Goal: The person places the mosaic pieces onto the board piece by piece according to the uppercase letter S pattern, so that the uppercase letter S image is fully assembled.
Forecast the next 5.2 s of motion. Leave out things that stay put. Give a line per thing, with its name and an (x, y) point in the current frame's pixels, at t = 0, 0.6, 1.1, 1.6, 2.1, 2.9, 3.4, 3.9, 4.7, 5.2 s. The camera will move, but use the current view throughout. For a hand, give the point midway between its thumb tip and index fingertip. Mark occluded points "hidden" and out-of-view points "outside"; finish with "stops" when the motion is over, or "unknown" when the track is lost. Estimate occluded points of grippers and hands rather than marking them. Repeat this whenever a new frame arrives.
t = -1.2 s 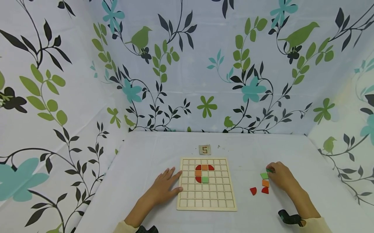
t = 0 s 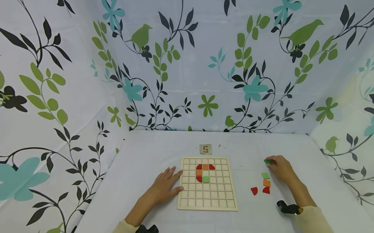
dark green quarter-circle tile: (268, 162) (256, 159) (243, 164) (230, 167) (213, 179) stops
light green square tile: (265, 175) (265, 175) (265, 175) (265, 175) (265, 175) (265, 175) (265, 175) (266, 174) (257, 171) (246, 168)
right hand: (263, 162) (251, 160) (238, 164) (225, 168) (209, 181) (210, 182) (239, 169) (259, 173) (252, 172) (241, 169)

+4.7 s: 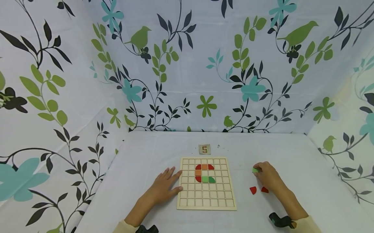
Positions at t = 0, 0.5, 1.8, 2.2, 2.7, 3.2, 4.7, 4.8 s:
light green square tile: (255, 170) (245, 168) (211, 185) stops
right hand: (250, 171) (240, 168) (208, 188) (210, 190) (210, 188) (235, 183) (259, 195) (259, 195)

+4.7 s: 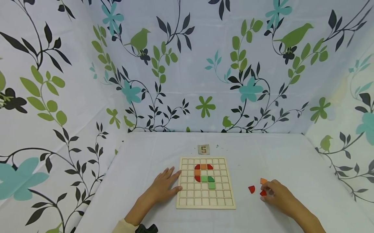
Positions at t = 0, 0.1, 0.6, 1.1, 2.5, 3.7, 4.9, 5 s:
red quarter-circle tile: (264, 193) (264, 194) (262, 191) (254, 178) (211, 193) stops
right hand: (257, 194) (257, 194) (256, 193) (247, 181) (207, 194) (209, 194) (256, 173) (257, 175)

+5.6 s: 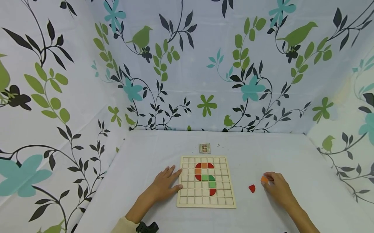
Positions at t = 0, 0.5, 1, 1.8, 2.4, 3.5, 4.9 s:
orange square tile: (265, 179) (263, 177) (248, 170) (213, 181) (205, 192) stops
right hand: (260, 179) (257, 177) (243, 170) (207, 180) (200, 195) (207, 189) (242, 187)

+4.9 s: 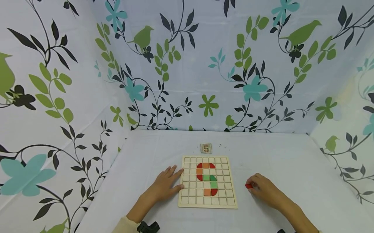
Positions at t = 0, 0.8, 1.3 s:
red quarter-circle tile: (249, 186) (239, 171) (212, 177)
right hand: (244, 187) (234, 173) (207, 179)

